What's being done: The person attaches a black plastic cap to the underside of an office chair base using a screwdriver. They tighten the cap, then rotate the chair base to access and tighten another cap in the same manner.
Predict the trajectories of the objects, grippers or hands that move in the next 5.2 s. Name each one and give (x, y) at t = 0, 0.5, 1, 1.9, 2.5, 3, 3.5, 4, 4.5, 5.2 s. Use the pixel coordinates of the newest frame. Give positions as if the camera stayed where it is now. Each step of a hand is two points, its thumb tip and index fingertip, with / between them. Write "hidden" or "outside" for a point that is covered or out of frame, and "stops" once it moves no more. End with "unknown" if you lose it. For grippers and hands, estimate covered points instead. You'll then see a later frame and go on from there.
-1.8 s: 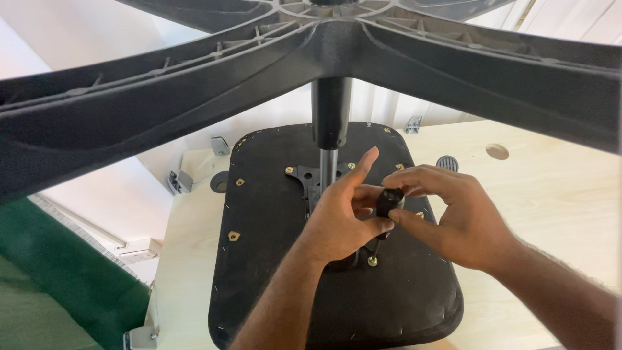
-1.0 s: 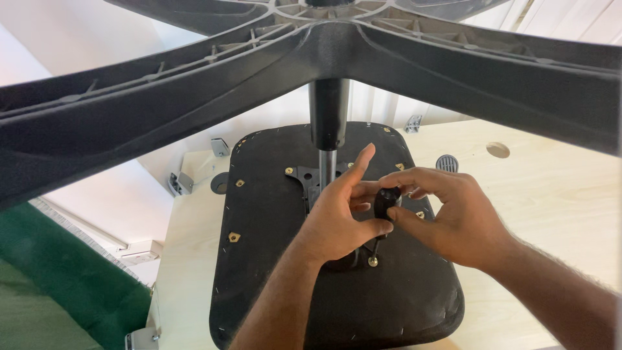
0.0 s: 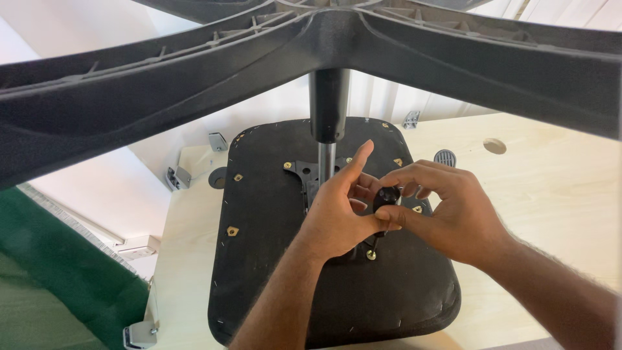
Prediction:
left hand: (400, 221)/(370, 145) (400, 225)/(373, 146) (401, 224)/(376, 145) (401, 224)/(376, 147) (398, 230)/(376, 146) (395, 223)/(374, 141) (401, 221)/(371, 140) (388, 216)/(368, 132) (399, 215)/(373, 135) (395, 220)/(376, 134)
right hand: (383, 219)/(379, 186) (382, 216)/(377, 184) (382, 216)/(380, 187) (383, 215)/(380, 187) (387, 211)/(379, 185) (389, 207)/(379, 180) (381, 211)/(386, 177) (395, 207)/(386, 179) (379, 215)/(386, 173) (393, 206)/(387, 181)

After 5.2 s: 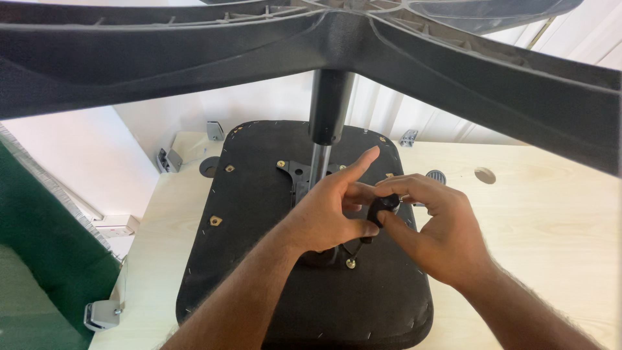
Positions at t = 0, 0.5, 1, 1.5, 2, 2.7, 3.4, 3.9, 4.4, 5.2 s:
left hand: (381, 232)/(375, 146) (382, 224)/(372, 148) (379, 233)/(373, 146) (375, 222)/(367, 150) (374, 229)/(364, 152) (376, 231)/(368, 157) (374, 229)/(372, 151) (383, 229)/(367, 152) (380, 234)/(364, 149) (389, 236)/(369, 161)
right hand: (381, 218)/(378, 193) (369, 222)/(377, 186) (380, 219)/(373, 195) (369, 222)/(373, 185) (372, 215)/(375, 188) (361, 222)/(374, 194) (380, 231)/(370, 200) (369, 227)/(383, 190) (380, 220)/(374, 190) (366, 225)/(373, 189)

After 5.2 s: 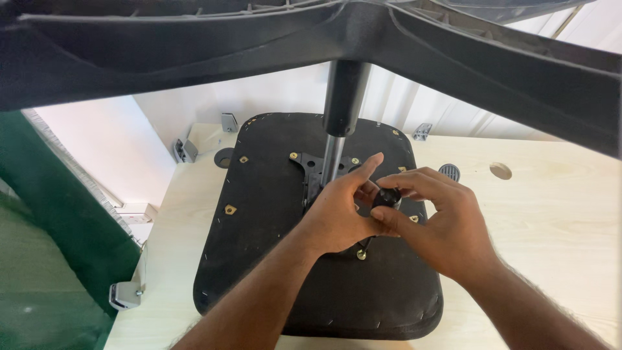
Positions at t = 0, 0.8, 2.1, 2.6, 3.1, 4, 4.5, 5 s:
left hand: (398, 230)/(380, 155) (381, 229)/(385, 149) (395, 221)/(391, 151) (399, 230)/(390, 156) (385, 219)/(386, 146) (393, 228)/(386, 148) (394, 223)/(384, 148) (395, 229)/(387, 152)
right hand: (376, 219)/(384, 183) (387, 211)/(381, 187) (393, 214)/(391, 177) (380, 211)/(393, 181) (385, 210)/(388, 183) (386, 210)/(388, 185) (392, 205)/(392, 180) (385, 212)/(391, 191)

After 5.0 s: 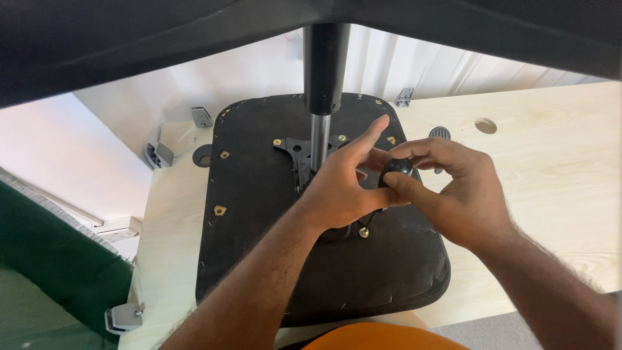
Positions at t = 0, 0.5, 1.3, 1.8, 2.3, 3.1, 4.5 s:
left hand: (405, 199)/(383, 119) (398, 194)/(378, 116) (400, 197)/(379, 121) (393, 199)/(375, 117) (395, 197)/(382, 122) (398, 195)/(384, 119) (398, 198)/(392, 158)
right hand: (391, 182)/(394, 160) (391, 180)/(394, 145) (385, 182)/(398, 148) (391, 180)/(396, 148) (387, 184)/(397, 143) (398, 182)/(399, 154) (432, 165)/(422, 169)

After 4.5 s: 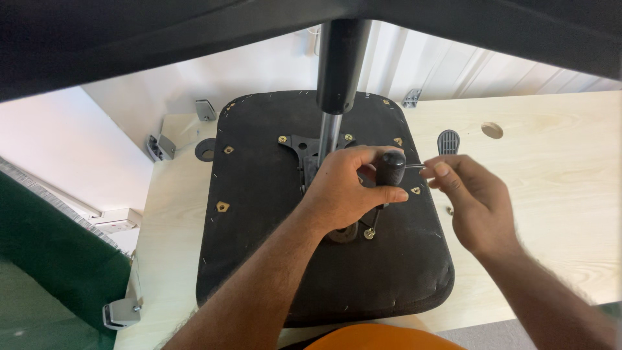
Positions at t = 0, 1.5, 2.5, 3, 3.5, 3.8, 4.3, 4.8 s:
black-handled screwdriver: (386, 183) (314, 175) (320, 173) (327, 169) (332, 178) (334, 182) (337, 178) (340, 176)
short brass bolt: (369, 233) hidden (391, 183) (363, 148) (358, 150) (359, 155) (365, 162) (377, 156)
left hand: (405, 201)/(400, 159) (290, 147)/(290, 152) (313, 158)/(298, 161) (357, 150)/(338, 153) (348, 152)/(344, 140) (350, 156)/(349, 145) (357, 163)/(358, 153) (364, 170)/(367, 156)
right hand: (440, 168)/(429, 172) (382, 231)/(377, 230) (394, 181)/(398, 194) (367, 145)/(366, 156) (360, 158)/(360, 146) (359, 161)/(360, 156) (364, 170)/(367, 166) (373, 156)/(377, 157)

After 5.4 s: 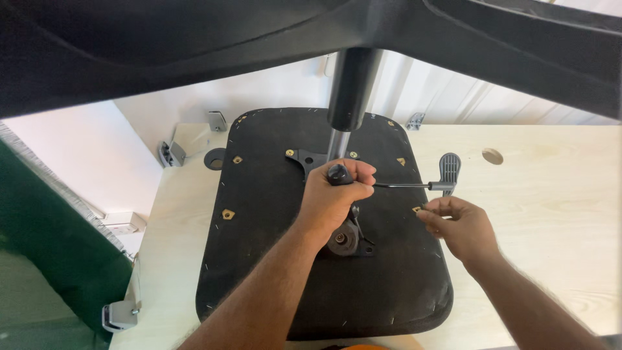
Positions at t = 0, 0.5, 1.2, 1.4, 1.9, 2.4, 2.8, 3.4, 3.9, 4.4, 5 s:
black-handled screwdriver: (346, 192) (345, 195) (343, 195) (339, 191) (373, 200) (445, 226) (446, 239) (460, 285) (547, 214) (517, 230) (465, 222)
short brass bolt: (423, 207) (438, 219) (457, 234) (462, 236) (462, 236) (462, 236) (462, 236) (462, 236) hidden hidden hidden
black office chair with wheeled base: (339, 142) (339, 142) (339, 142) (339, 142) (339, 142) (345, 142) (345, 150) (369, 155) (389, 168) (365, 161) (340, 171)
left hand: (370, 188)/(372, 173) (367, 189)/(368, 175) (368, 178)/(361, 171) (360, 162)/(356, 166) (383, 169)/(372, 176) (361, 260)/(320, 211) (374, 268)/(326, 224) (355, 265)/(324, 223) outside/(246, 347) (287, 325)/(204, 291) outside
right hand: (419, 212)/(423, 213) (478, 226)/(477, 224) (460, 237)/(461, 234) (456, 221)/(468, 211) (390, 221)/(382, 227) (432, 261)/(448, 269) (434, 274)/(446, 274) (467, 323)/(473, 331) (514, 243)/(522, 240) (488, 276)/(491, 273) (469, 241)/(469, 248)

